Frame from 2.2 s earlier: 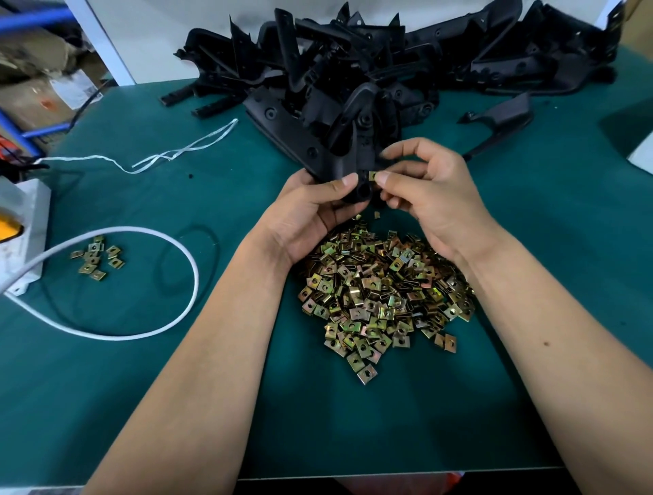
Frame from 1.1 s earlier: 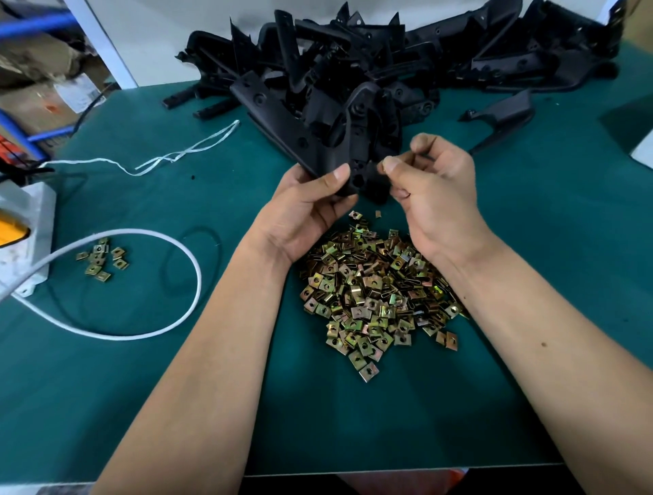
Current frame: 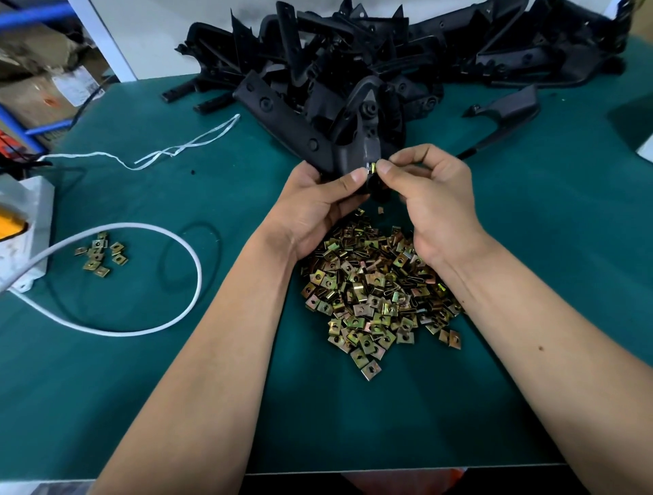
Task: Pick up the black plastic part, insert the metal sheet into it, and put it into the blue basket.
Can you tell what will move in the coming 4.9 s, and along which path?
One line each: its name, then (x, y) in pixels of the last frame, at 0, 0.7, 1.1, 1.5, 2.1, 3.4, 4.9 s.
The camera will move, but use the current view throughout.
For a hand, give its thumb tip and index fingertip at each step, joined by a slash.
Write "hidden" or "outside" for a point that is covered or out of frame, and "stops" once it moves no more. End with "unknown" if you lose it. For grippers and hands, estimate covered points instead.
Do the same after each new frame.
black plastic bracket: (326, 148) (281, 160) (291, 165) (271, 162) (292, 154) (319, 163) (308, 158)
brass metal clip: (371, 168) (350, 165) (339, 164) (317, 153) (335, 174) (360, 195) (357, 173)
brass metal clip: hidden hidden hidden hidden (365, 168) (375, 159) (350, 137)
left hand: (363, 179)/(368, 159) (326, 165)/(308, 155) (335, 171)/(321, 151) (301, 139)/(310, 145) (320, 161)/(316, 144) (356, 181)/(355, 166) (344, 164)/(351, 153)
right hand: (377, 169)/(392, 163) (349, 205)/(354, 203) (341, 215)/(346, 210) (340, 225)/(345, 227) (364, 179)/(357, 161) (380, 163)/(376, 153) (366, 168)/(359, 173)

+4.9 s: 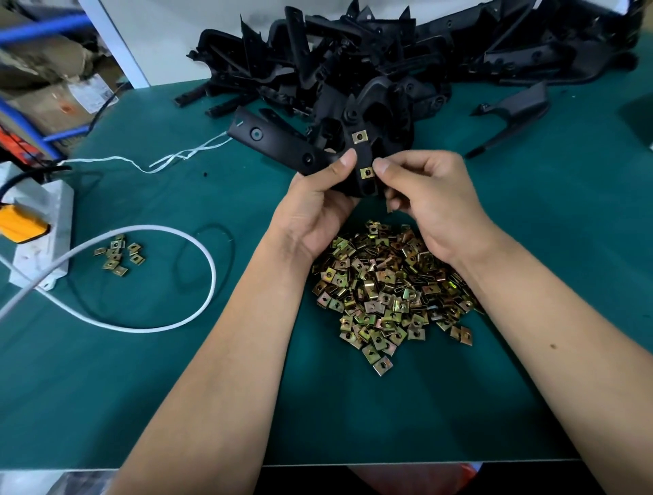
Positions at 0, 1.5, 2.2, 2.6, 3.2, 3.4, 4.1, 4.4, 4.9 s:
black plastic bracket: (318, 158) outside hidden hidden hidden hidden hidden hidden hidden
black plastic bracket: (377, 102) (377, 102) (377, 102) (377, 102) (377, 102) (375, 115) (410, 96) (343, 129) (299, 142)
left hand: (353, 164)/(361, 153) outside outside outside (349, 169)/(351, 161) (349, 169)/(348, 162) (371, 160)/(371, 148) (371, 157)/(360, 148) (313, 152)/(318, 145)
right hand: (375, 167)/(369, 172) outside outside outside (377, 187)/(370, 166) (428, 154)/(415, 148) (444, 141)/(437, 125) (393, 162)/(388, 158) (369, 227)/(378, 225)

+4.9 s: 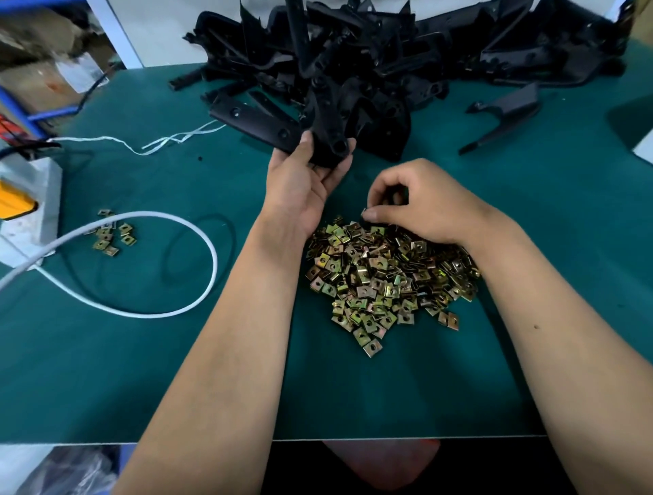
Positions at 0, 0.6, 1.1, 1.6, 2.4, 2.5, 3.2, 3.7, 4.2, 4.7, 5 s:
black plastic bracket: (296, 131) (321, 138) (328, 137) (328, 139) (330, 142) (331, 142) (314, 132) (303, 142) (323, 146) (329, 148) (333, 152)
brass metal clip: hidden (384, 156) (386, 151) (383, 151) (382, 159) (379, 161) (355, 160) (338, 165) (357, 177) (364, 181) (368, 186)
brass metal clip: hidden (373, 206) (373, 206) (373, 206) (373, 206) (373, 206) (373, 206) (368, 181) (378, 150) stops
left hand: (311, 139)/(315, 133) (356, 156)/(345, 138) (365, 164)/(358, 137) (365, 166)/(361, 138) (370, 172)/(365, 139) (371, 175)/(367, 140) (353, 176)/(338, 140) (341, 140)/(331, 134) (358, 155)/(353, 147) (364, 161)/(361, 154) (370, 169)/(365, 157)
right hand: (363, 216)/(371, 214) (382, 166)/(379, 150) (384, 162)/(380, 147) (390, 158)/(383, 146) (385, 165)/(386, 150) (384, 166)/(386, 151) (373, 187)/(377, 179) (371, 183)/(375, 175) (385, 158)/(385, 142) (386, 157)/(392, 145) (385, 161)/(404, 148)

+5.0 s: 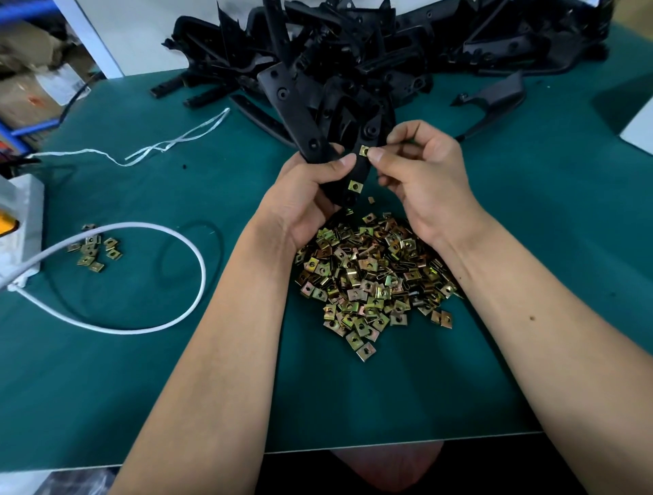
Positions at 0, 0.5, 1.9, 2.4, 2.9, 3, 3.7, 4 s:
black plastic bracket: (319, 153) (329, 142) outside hidden hidden hidden hidden hidden
black plastic bracket: (502, 96) (502, 96) (502, 96) (502, 96) (502, 96) (497, 101) (354, 95) (271, 135)
left hand: (356, 169)/(350, 157) (368, 169)/(344, 155) outside outside (489, 153)/(474, 120) (466, 150)/(468, 129) (384, 96)/(376, 99) (291, 136)/(294, 130)
right hand: (370, 160)/(388, 147) (372, 148)/(393, 145) outside outside (511, 146)/(549, 100) (503, 119)/(551, 92) (391, 110)/(391, 100) (348, 200)/(351, 190)

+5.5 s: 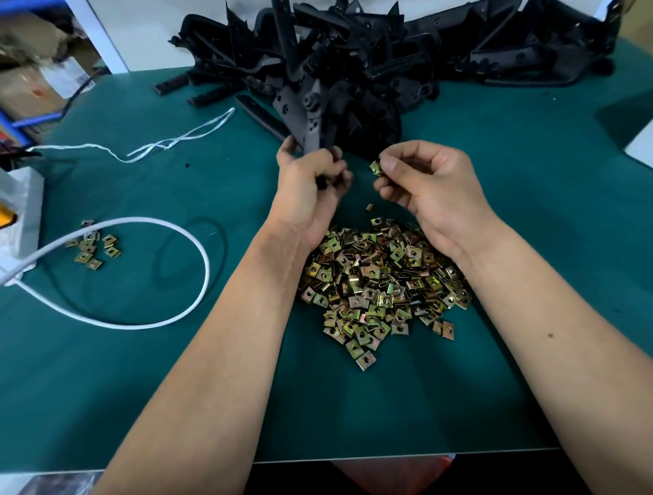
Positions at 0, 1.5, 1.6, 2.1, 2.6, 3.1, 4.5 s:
black plastic bracket: (306, 128) (339, 136) (339, 141) (319, 136) (320, 138) (321, 137) (327, 146)
brass metal clip: (375, 167) (421, 146) (414, 145) (366, 169) (374, 165) (372, 162) (354, 183)
left hand: (340, 173)/(309, 132) (390, 174)/(325, 110) (389, 172)/(327, 116) (337, 144)/(324, 149) (342, 146)/(337, 148) (348, 147)/(336, 146) (357, 159)/(345, 151)
right hand: (383, 165)/(380, 162) (422, 158)/(427, 140) (416, 154)/(417, 140) (373, 172)/(373, 161) (377, 170)/(380, 160) (375, 167)/(383, 155) (386, 169)/(385, 156)

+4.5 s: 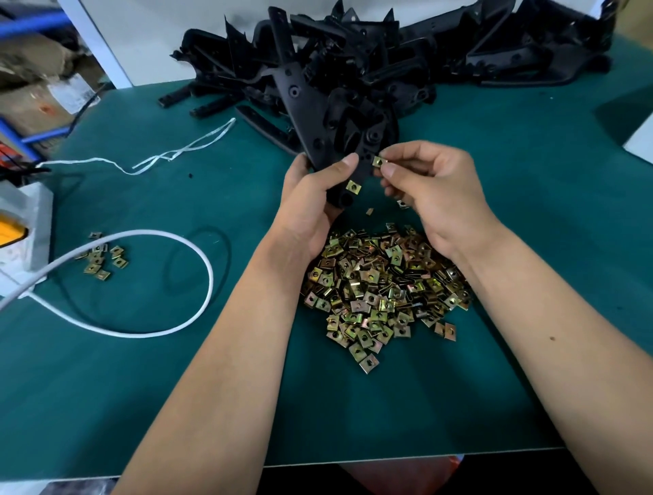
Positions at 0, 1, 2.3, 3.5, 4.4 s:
black plastic bracket: (326, 153) (332, 152) (375, 114) hidden hidden
left hand: (355, 165)/(344, 157) (358, 168)/(347, 160) (416, 144)/(378, 121) outside (337, 162)/(348, 151)
right hand: (384, 174)/(383, 161) (384, 170)/(386, 163) (419, 135)/(445, 127) outside (358, 167)/(355, 99)

